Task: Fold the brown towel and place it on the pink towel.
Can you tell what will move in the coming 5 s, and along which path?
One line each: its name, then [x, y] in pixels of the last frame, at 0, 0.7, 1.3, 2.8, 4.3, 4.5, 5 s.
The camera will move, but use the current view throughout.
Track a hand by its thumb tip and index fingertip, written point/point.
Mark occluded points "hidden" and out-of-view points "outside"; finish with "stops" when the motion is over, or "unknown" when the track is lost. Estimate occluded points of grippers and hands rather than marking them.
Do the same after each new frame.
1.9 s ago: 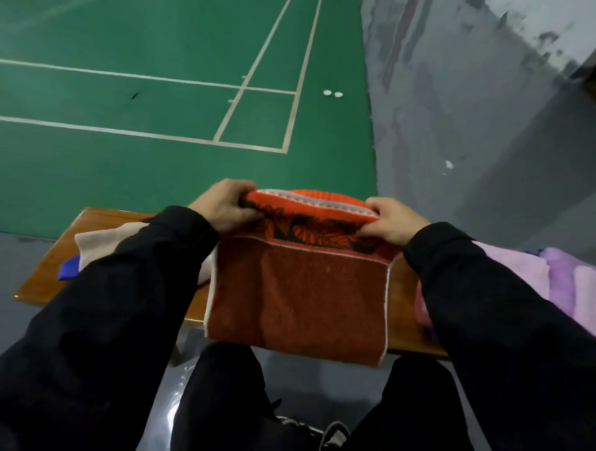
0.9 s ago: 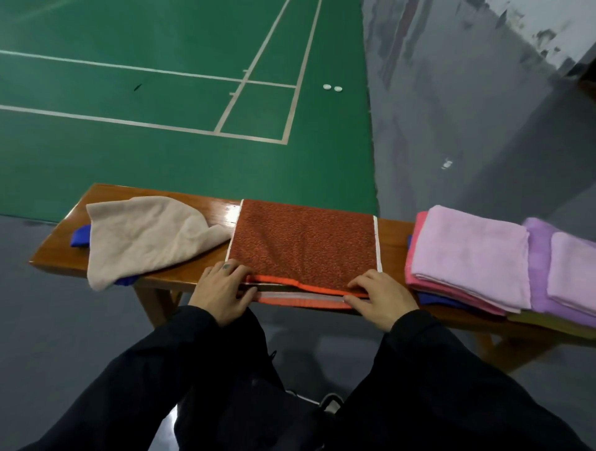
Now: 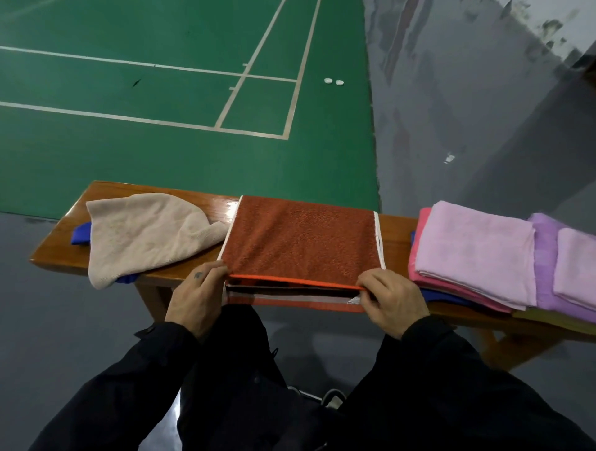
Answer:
left hand: [227, 288]/[227, 271] [241, 293]/[231, 286] [251, 244]/[253, 242] [224, 235]/[233, 224] [248, 292]/[249, 270] [245, 278]/[248, 269] [255, 288]/[251, 265]
right hand: [366, 289]/[362, 284] [353, 283]/[356, 281] [352, 248]/[356, 250] [387, 216]/[379, 205] [353, 282]/[351, 276] [352, 273]/[352, 271] [352, 271]/[355, 275]

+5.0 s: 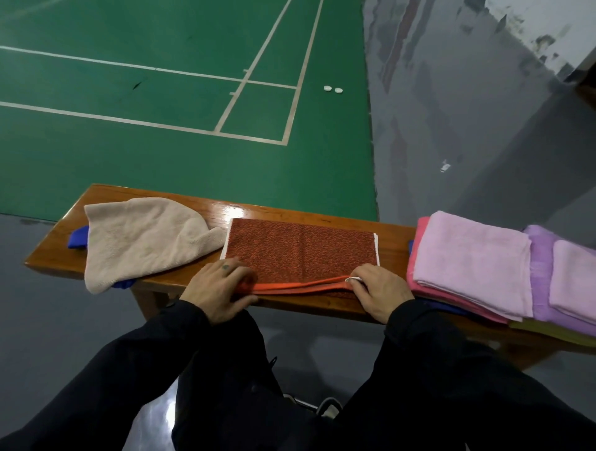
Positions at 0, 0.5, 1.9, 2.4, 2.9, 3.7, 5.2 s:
brown towel with orange trim: [301, 258] [303, 256] [301, 245] [301, 255] [305, 251] [307, 257] [373, 264]
left hand: [254, 295]/[249, 272] [271, 283]/[275, 269] [227, 256]/[236, 249] [226, 284]/[235, 269] [303, 259]/[292, 231] [242, 263]/[229, 261] [354, 257]/[341, 248]
right hand: [351, 280]/[353, 284] [344, 286]/[357, 282] [363, 273]/[354, 263] [361, 300]/[356, 288] [319, 259]/[325, 236] [344, 271]/[348, 248] [382, 284]/[379, 269]

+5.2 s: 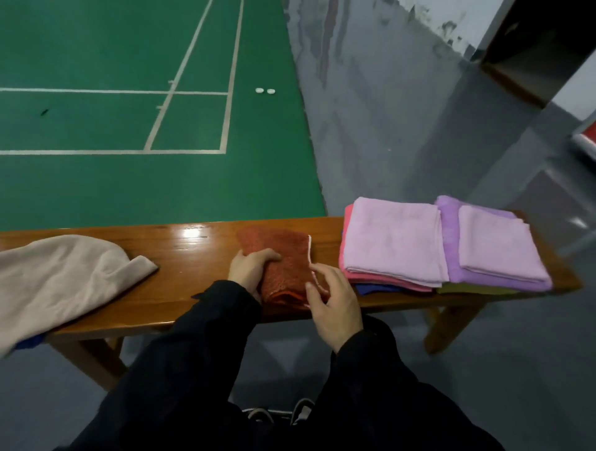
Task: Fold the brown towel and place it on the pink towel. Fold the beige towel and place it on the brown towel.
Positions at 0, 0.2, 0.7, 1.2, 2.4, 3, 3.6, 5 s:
brown towel with orange trim: [281, 266] [294, 223] [395, 231] [403, 223] [399, 229] stops
beige towel: [61, 282] [61, 282] [61, 282] [61, 282] [100, 200] [241, 249] [241, 277] [241, 282]
left hand: [281, 259]/[271, 251] [306, 213]/[296, 192] [385, 242]/[353, 212] [358, 211]/[357, 205] [35, 155]/[60, 156] [208, 230]/[202, 206] [207, 260]/[209, 237] [176, 343]/[197, 329]
right hand: [310, 281]/[309, 265] [363, 263]/[361, 246] [527, 257]/[518, 235] [377, 229]/[374, 229] [217, 245]/[212, 226] [244, 187]/[244, 194] [282, 194]/[275, 192] [308, 309]/[302, 313]

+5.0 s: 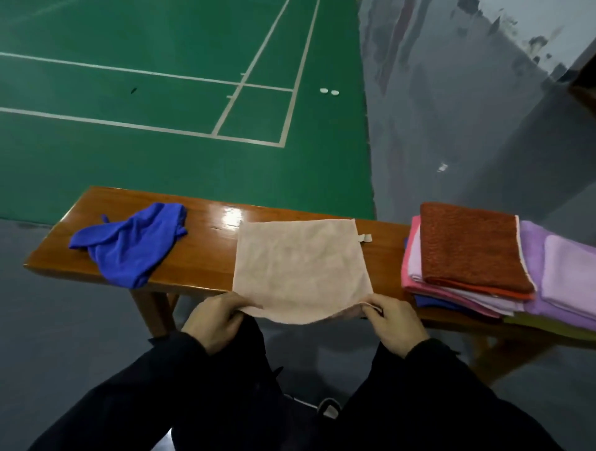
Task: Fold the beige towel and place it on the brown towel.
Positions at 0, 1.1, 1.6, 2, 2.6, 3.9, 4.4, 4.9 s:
beige towel: [301, 270] [296, 249] [299, 249] [296, 272] [294, 271] [303, 271] [319, 268] [330, 271]
left hand: [239, 312]/[258, 304] [247, 226]/[236, 217] [294, 255]/[282, 231] [285, 280]/[272, 256] [242, 284]/[236, 291] [239, 257]/[225, 251] [358, 289]/[356, 281] [321, 264]/[289, 259]
right hand: [364, 308]/[357, 311] [337, 217]/[347, 210] [308, 248]/[311, 226] [305, 271]/[309, 245] [329, 269]/[330, 246] [378, 291]/[373, 269] [378, 287]/[372, 272] [342, 282]/[357, 263]

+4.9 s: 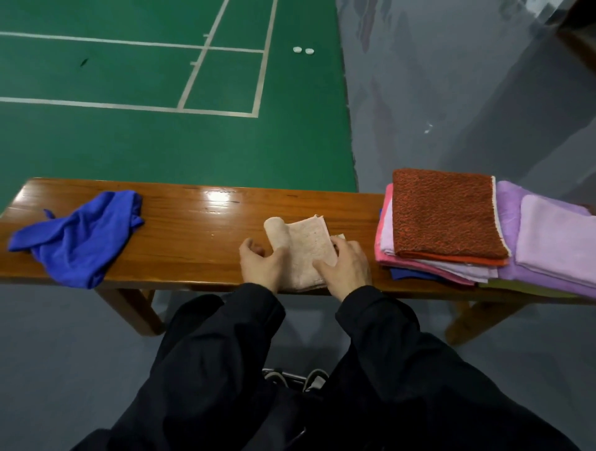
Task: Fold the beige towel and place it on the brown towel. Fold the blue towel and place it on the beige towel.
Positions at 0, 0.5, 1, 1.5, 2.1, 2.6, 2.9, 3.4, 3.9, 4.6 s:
beige towel: [301, 251] [321, 245] [455, 228] [539, 223] [552, 225] stops
blue towel: [82, 237] [82, 237] [82, 237] [82, 237] [82, 237] [80, 233] [135, 233] [239, 247] [258, 250] [287, 252]
left hand: [289, 245]/[257, 241] [351, 231]/[346, 227] [446, 224]/[438, 212] [536, 249]/[534, 227] [319, 196]/[323, 200] [112, 254]/[96, 246] [124, 221]/[130, 225] [228, 192]/[249, 206] [244, 203]/[244, 220] [216, 179]/[238, 170]
right hand: [314, 261]/[329, 239] [344, 216]/[319, 220] [505, 208]/[494, 209] [575, 233]/[588, 208] [326, 200]/[321, 204] [223, 235]/[219, 239] [229, 240]/[226, 242] [259, 215]/[254, 199] [293, 201]/[285, 214] [324, 208]/[309, 199]

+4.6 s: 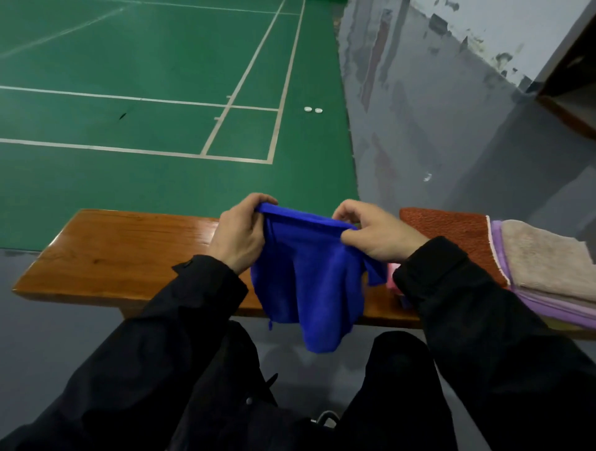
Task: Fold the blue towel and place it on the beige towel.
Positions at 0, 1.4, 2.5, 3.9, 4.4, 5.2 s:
blue towel: [312, 272] [287, 294] [279, 263] [272, 243] [267, 238] [268, 245]
left hand: [256, 210]/[273, 204] [247, 266]/[242, 272] [234, 306]/[234, 312] [233, 237]/[230, 234] [228, 259]/[222, 273] [262, 262]/[252, 245]
right hand: [344, 235]/[332, 228] [344, 271]/[338, 269] [354, 313]/[350, 311] [327, 223]/[330, 224] [272, 262]/[276, 248] [276, 252]/[281, 235]

